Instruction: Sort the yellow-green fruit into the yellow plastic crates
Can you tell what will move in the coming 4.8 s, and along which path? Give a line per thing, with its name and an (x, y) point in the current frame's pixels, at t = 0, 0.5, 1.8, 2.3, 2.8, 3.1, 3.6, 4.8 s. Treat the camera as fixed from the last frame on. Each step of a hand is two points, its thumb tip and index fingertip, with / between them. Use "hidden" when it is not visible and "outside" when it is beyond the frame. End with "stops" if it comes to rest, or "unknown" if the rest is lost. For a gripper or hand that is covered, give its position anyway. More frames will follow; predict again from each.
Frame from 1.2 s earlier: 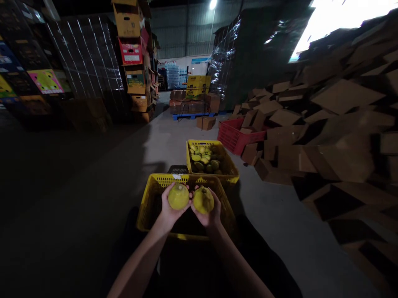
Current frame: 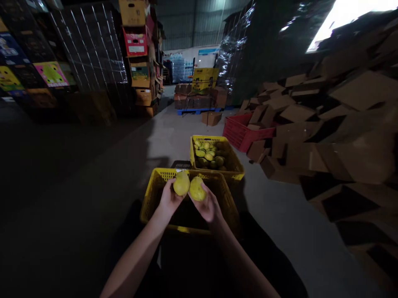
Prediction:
smooth oval yellow-green fruit: (181, 184) (173, 190) (180, 188) (190, 182) (187, 179) (185, 181) (187, 187) (180, 188)
bumpy elongated yellow-green fruit: (198, 190) (189, 192) (195, 191) (208, 181) (207, 182) (206, 183) (206, 189) (198, 193)
left hand: (177, 179)/(179, 176) (171, 184)/(170, 178) (177, 178)/(183, 185) (197, 195)/(187, 175) (185, 187)/(181, 173) (181, 179)/(185, 176) (184, 177)/(187, 176) (171, 171)/(181, 175)
right hand: (201, 184)/(199, 181) (188, 187)/(191, 184) (197, 182)/(192, 189) (203, 191)/(210, 174) (203, 192)/(209, 175) (209, 187)/(206, 177) (202, 189)/(200, 181) (194, 186)/(194, 180)

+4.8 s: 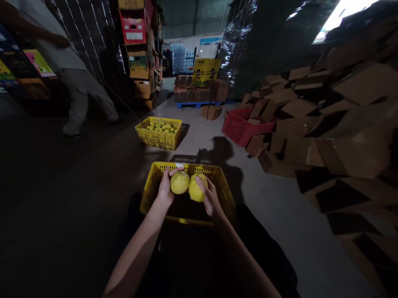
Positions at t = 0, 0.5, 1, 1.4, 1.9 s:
bumpy elongated yellow-green fruit: (198, 187) (197, 187) (200, 188) (198, 186) (205, 177)
left hand: (171, 165)/(181, 169) (182, 176)/(180, 175) (176, 173)/(183, 177) (171, 173)/(178, 172) (168, 168)/(176, 168)
right hand: (194, 180)/(194, 174) (199, 178)/(193, 180) (201, 177)/(190, 184) (200, 176)/(196, 179) (204, 176)/(205, 173)

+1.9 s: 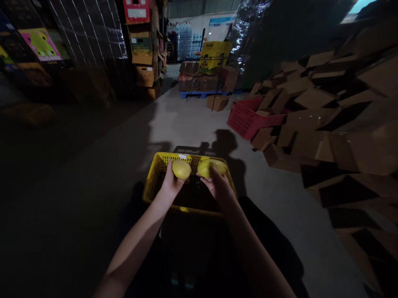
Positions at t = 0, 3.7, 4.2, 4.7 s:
smooth oval yellow-green fruit: (182, 169) (181, 184) (167, 173) (167, 174)
bumpy elongated yellow-green fruit: (210, 168) (199, 181) (214, 179) (220, 179)
left hand: (172, 158)/(181, 158) (178, 171)/(183, 174) (160, 165)/(165, 163) (162, 168)/(167, 165)
right hand: (210, 167)/(210, 164) (201, 168)/(197, 169) (217, 170)/(210, 170) (222, 173)/(215, 171)

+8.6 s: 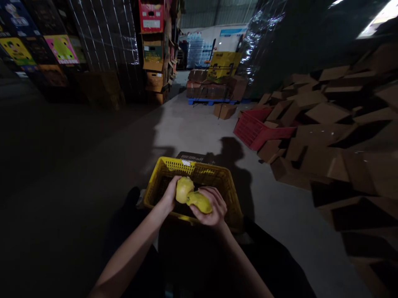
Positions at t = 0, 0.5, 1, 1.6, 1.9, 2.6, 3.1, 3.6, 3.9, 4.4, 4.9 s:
smooth oval yellow-green fruit: (183, 190) (188, 186) (186, 185) (179, 183) (177, 182) (179, 178) (184, 176) (190, 181) stops
bumpy elongated yellow-green fruit: (200, 202) (206, 190) (205, 192) (202, 190) (203, 190) (205, 190) (205, 186) (208, 189) (206, 185) (210, 181) (211, 181)
left hand: (182, 175)/(189, 179) (182, 174)/(195, 182) (180, 172)/(188, 178) (176, 176)/(184, 176) (171, 175)/(178, 174) (173, 169)/(186, 175) (176, 165)/(190, 179) (183, 168)/(197, 187) (182, 169)/(195, 183) (196, 191)/(190, 170) (190, 185)/(191, 169)
right hand: (191, 203)/(197, 192) (214, 178)/(200, 180) (210, 178)/(200, 184) (208, 183)/(200, 182) unknown

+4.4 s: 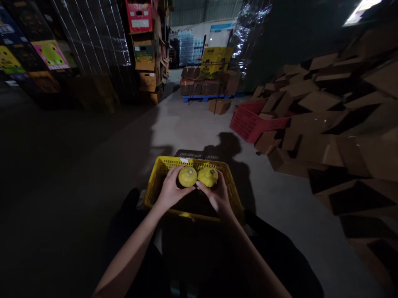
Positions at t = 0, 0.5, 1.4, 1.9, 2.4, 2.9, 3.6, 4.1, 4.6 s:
smooth oval yellow-green fruit: (188, 176) (188, 176) (188, 178) (185, 178) (181, 177) (183, 176) (178, 175) (180, 174) (182, 171)
bumpy elongated yellow-green fruit: (208, 176) (208, 176) (208, 181) (204, 182) (204, 185) (205, 182) (207, 181) (206, 179) (211, 173)
left hand: (194, 187)/(187, 167) (188, 181)/(188, 165) (183, 171)/(190, 175) (179, 168)/(188, 177) (174, 170)/(184, 171) (175, 169)/(186, 171) (172, 165)/(183, 169) (172, 164)/(185, 167) (192, 182)/(179, 161)
right hand: (196, 183)/(208, 170) (199, 183)/(212, 166) (214, 172)/(206, 174) (208, 172)/(200, 176) (207, 173)/(201, 176) (207, 175)/(199, 176) (215, 169)/(205, 171) (213, 169)/(202, 172) (204, 181)/(216, 166)

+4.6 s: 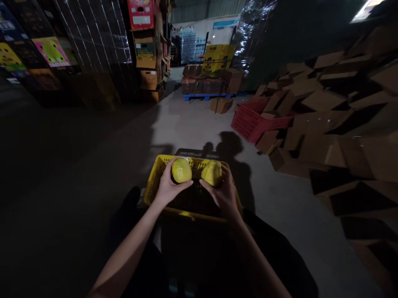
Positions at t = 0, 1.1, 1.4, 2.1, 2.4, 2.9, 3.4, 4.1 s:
smooth oval yellow-green fruit: (182, 171) (181, 173) (186, 180) (182, 175) (182, 174) (177, 172) stops
bumpy elongated yellow-green fruit: (211, 173) (214, 173) (221, 173) (221, 173) (217, 174) (209, 176) (207, 175) (211, 174)
left hand: (192, 181)/(179, 160) (190, 179)/(181, 163) (194, 193)/(191, 169) (189, 185)/(182, 166) (187, 184)/(182, 166) (173, 178)/(174, 168) (183, 182)/(172, 162) (169, 164)/(174, 163)
right hand: (203, 181)/(217, 166) (210, 182)/(217, 166) (216, 179)/(223, 165) (221, 173)/(222, 170) (215, 176)/(219, 171) (212, 182)/(215, 173) (202, 185)/(214, 168) (214, 177)/(212, 173)

